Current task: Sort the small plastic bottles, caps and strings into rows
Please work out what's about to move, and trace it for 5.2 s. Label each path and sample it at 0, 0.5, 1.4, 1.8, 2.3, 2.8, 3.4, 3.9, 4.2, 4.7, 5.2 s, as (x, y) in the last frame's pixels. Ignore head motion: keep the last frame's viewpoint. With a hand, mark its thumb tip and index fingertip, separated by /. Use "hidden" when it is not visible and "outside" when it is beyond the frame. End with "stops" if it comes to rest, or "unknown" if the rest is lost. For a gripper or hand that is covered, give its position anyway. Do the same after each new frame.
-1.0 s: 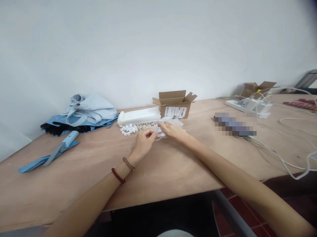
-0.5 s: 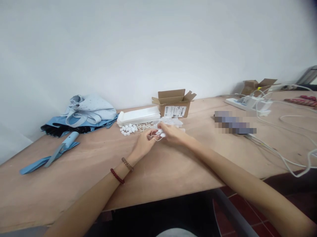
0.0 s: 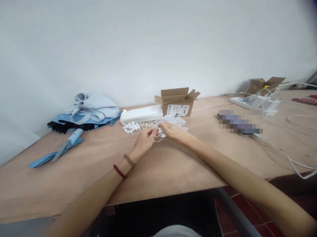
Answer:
left hand: (158, 130)/(158, 135) (161, 134)/(159, 133) (155, 130)/(152, 136) (154, 131)/(155, 129) (157, 136)/(159, 133) (157, 132)/(153, 139) (157, 131)/(155, 140) (158, 133)/(157, 133) (157, 132)/(156, 136) (158, 132)/(155, 139) (150, 126)/(149, 132)
right hand: (161, 131)/(158, 129) (162, 132)/(158, 128) (162, 132)/(157, 129) (163, 135)/(156, 125) (162, 140)/(154, 125) (161, 139)/(155, 126) (161, 139)/(155, 126) (162, 139)/(156, 126) (162, 139)/(156, 126) (162, 141)/(156, 127) (164, 137)/(158, 123)

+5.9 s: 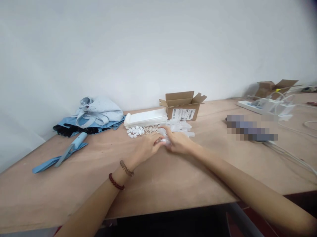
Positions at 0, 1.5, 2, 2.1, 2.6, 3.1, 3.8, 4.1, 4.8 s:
left hand: (166, 143)/(166, 141) (161, 134)/(159, 143) (137, 122)/(134, 127) (141, 126)/(138, 129) (144, 129)/(141, 131) (144, 129)/(140, 129) (138, 122)/(138, 126) (166, 141)/(167, 129) (162, 133)/(154, 139)
right hand: (169, 144)/(162, 128) (170, 138)/(165, 126) (171, 139)/(165, 127) (171, 139)/(165, 127) (171, 140)/(165, 126) (171, 140)/(166, 126) (172, 139)/(167, 125) (172, 137)/(166, 125) (176, 126)/(173, 127)

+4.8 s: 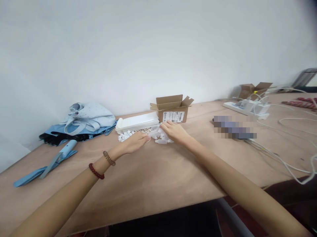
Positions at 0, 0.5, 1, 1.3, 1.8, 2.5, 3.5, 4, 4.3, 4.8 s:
short white string: hidden hidden hidden hidden hidden hidden hidden hidden (141, 129) (145, 141)
left hand: (151, 137)/(143, 143) (151, 129)/(146, 135) unknown
right hand: (166, 129)/(163, 130) (169, 131)/(164, 129) (172, 130)/(169, 126) (172, 129)/(170, 126) (171, 127)/(172, 124) (167, 126)/(169, 119) (173, 129)/(171, 126) (164, 136)/(162, 133) (157, 146)/(159, 144) (153, 146)/(152, 138)

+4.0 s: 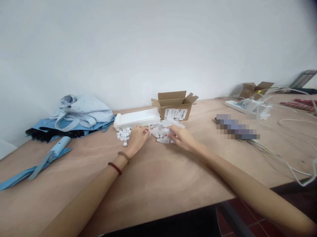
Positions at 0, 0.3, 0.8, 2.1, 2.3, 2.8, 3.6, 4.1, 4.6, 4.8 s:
small translucent plastic bottle: (163, 141) (162, 142) (157, 141) (146, 149) (147, 149) (150, 148) (148, 146) (149, 152) (131, 162) (124, 164)
short white string: hidden (143, 128) (149, 142) (142, 147) (143, 147) hidden hidden hidden hidden hidden
left hand: (149, 133)/(149, 133) (144, 128)/(144, 129) (154, 140)/(153, 139) (146, 149)/(146, 149) (146, 151)/(147, 149) (147, 152)/(148, 148) (147, 149)/(146, 148) (149, 157)/(152, 147) (132, 168)/(133, 156) (125, 171)/(128, 157)
right hand: (168, 136)/(166, 133) (161, 147)/(162, 145) (156, 146)/(155, 138) (145, 154)/(145, 150) (146, 154)/(144, 147) (146, 153)/(144, 148) (147, 151)/(147, 148) (145, 150)/(144, 151) (135, 170)/(133, 155) (130, 174)/(127, 159)

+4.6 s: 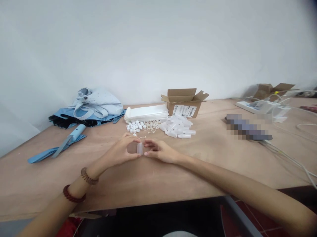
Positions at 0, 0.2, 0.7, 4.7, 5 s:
small translucent plastic bottle: (140, 149) (134, 150) (133, 151) hidden (135, 151)
left hand: (141, 155)/(142, 144) (135, 157)/(137, 145) (134, 157)/(138, 142) (209, 206)/(205, 199) (153, 128)/(154, 130)
right hand: (144, 156)/(142, 144) (139, 159)/(136, 147) (139, 156)/(136, 147) (136, 144)/(135, 143) (175, 126)/(173, 127)

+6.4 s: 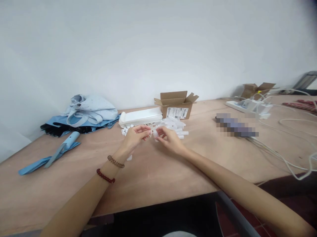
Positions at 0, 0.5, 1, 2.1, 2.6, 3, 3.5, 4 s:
small translucent plastic bottle: (156, 134) (154, 138) (154, 140) (155, 141) (148, 147) (143, 151) (145, 151) (147, 151)
left hand: (152, 132)/(151, 130) (153, 133)/(153, 134) (155, 137)/(154, 136) (157, 146)/(158, 137) (148, 152)/(149, 145) (146, 158)/(148, 147) (144, 159)/(147, 149) (138, 156)/(142, 143)
right hand: (157, 137)/(156, 133) (156, 140)/(154, 134) (156, 142)/(153, 137) (156, 142)/(152, 137) (153, 150)/(147, 140) (145, 159)/(142, 146) (147, 157)/(144, 145) (147, 157)/(146, 142)

